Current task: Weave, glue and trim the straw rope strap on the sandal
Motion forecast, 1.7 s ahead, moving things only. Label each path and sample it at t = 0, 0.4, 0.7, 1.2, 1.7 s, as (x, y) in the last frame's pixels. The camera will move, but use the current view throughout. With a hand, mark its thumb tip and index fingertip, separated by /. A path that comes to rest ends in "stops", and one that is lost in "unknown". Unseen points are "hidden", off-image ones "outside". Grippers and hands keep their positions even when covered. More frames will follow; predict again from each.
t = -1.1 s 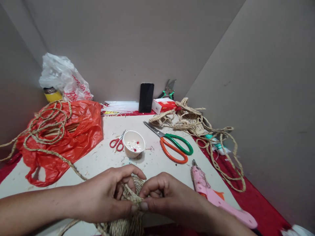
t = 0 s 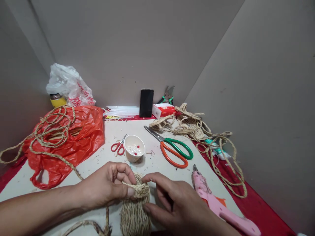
left hand: (141, 193)/(134, 186) (140, 189)/(134, 184) (142, 192)/(134, 183) (142, 201)/(137, 189) (140, 203)/(137, 189)
right hand: (151, 204)/(141, 188) (152, 198)/(145, 190) (140, 200)/(141, 204) (144, 201)/(141, 201) (140, 200)/(140, 200)

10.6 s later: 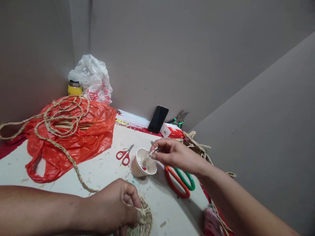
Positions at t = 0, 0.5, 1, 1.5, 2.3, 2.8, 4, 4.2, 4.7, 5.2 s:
woven straw sandal: (143, 221) (143, 219) (143, 220) (144, 220) (144, 220) (143, 220) (143, 220) (143, 220) (141, 223) (140, 227)
white pearl bead: hidden hidden hidden hidden hidden (150, 157) (146, 160) (146, 160) (163, 179) (157, 204)
right hand: (150, 157)/(152, 157) (152, 155)/(149, 155) (150, 169)/(148, 175) (148, 165)/(143, 167) (150, 160)/(145, 157) (151, 160)/(149, 158) (149, 162)/(144, 167) (148, 159)/(147, 163) (166, 180)/(160, 175) (158, 206)/(157, 202)

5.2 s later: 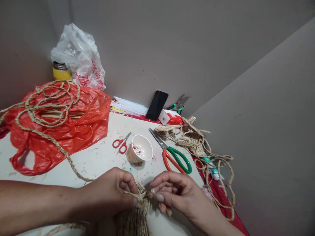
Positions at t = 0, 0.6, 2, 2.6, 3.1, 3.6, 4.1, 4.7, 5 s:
woven straw sandal: (135, 213) (134, 217) (134, 219) (135, 219) (135, 220) (135, 221) (133, 206) stops
paper cup of beads: (140, 150) (140, 150) (140, 150) (140, 150) (140, 150) (140, 150) (140, 150) (138, 158) (140, 166)
white pearl bead: (153, 191) (146, 199) (141, 202) (142, 202) (145, 199) (145, 199) (145, 199) hidden hidden
left hand: (139, 205)/(137, 197) (142, 205)/(137, 200) (143, 206)/(138, 204) (143, 207)/(137, 202) (141, 212)/(137, 197) (135, 207)/(141, 191) (132, 167)/(124, 173) (138, 170)/(139, 130) (137, 174)/(143, 140)
right hand: (154, 194)/(153, 189) (146, 199)/(147, 202) (139, 205)/(147, 199) (141, 203)/(150, 201) (147, 209)/(142, 184) (147, 201)/(141, 195) (155, 193)/(149, 179) (151, 162)/(149, 147) (164, 168)/(161, 157)

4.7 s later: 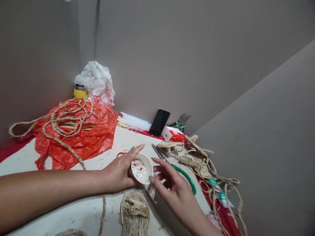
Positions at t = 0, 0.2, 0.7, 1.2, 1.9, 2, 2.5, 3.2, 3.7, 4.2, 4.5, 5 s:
paper cup of beads: (141, 170) (142, 177) (137, 177) (134, 177) (139, 170) stops
short string of white pearl beads: hidden hidden hidden hidden (144, 166) (145, 164) (145, 163) (144, 164) (145, 162) (156, 158) (152, 160) (145, 170)
left hand: (141, 183)/(143, 144) (139, 187)/(146, 153) (136, 184)/(145, 153) (134, 184)/(145, 153) (140, 185)/(142, 155) (139, 185)/(142, 155) (135, 184)/(141, 153) (140, 171)/(144, 162) (142, 163)/(143, 172) (141, 150)/(143, 162) (141, 152)/(146, 159) (145, 166)/(150, 155)
right hand: (153, 175)/(151, 161) (164, 181)/(161, 171) (147, 175)/(140, 175) unknown

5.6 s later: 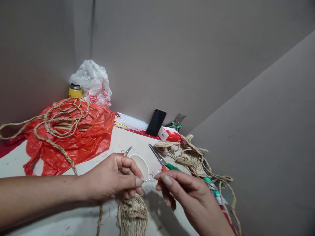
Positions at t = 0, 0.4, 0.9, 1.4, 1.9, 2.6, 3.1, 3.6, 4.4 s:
woven straw sandal: (133, 216) (133, 216) (133, 216) (133, 216) (133, 216) (133, 216) (133, 216) (140, 225) (145, 229)
short string of white pearl beads: (149, 180) (147, 197) (144, 211) (142, 217) hidden hidden hidden hidden hidden
left hand: (148, 181)/(140, 182) (149, 199)/(139, 197) (137, 214)/(136, 217) (138, 222)/(139, 225) (140, 213)/(138, 214) (136, 179)/(138, 182) (118, 203)/(116, 203) (138, 224)/(143, 210) (140, 226)/(142, 216)
right hand: (162, 177)/(156, 184) (161, 198)/(160, 204) (150, 218)/(143, 214) (154, 222)/(148, 232) (156, 216)/(162, 225) (174, 211)/(172, 213) (156, 209)/(157, 209) (152, 210)/(153, 213) (156, 233)/(149, 221)

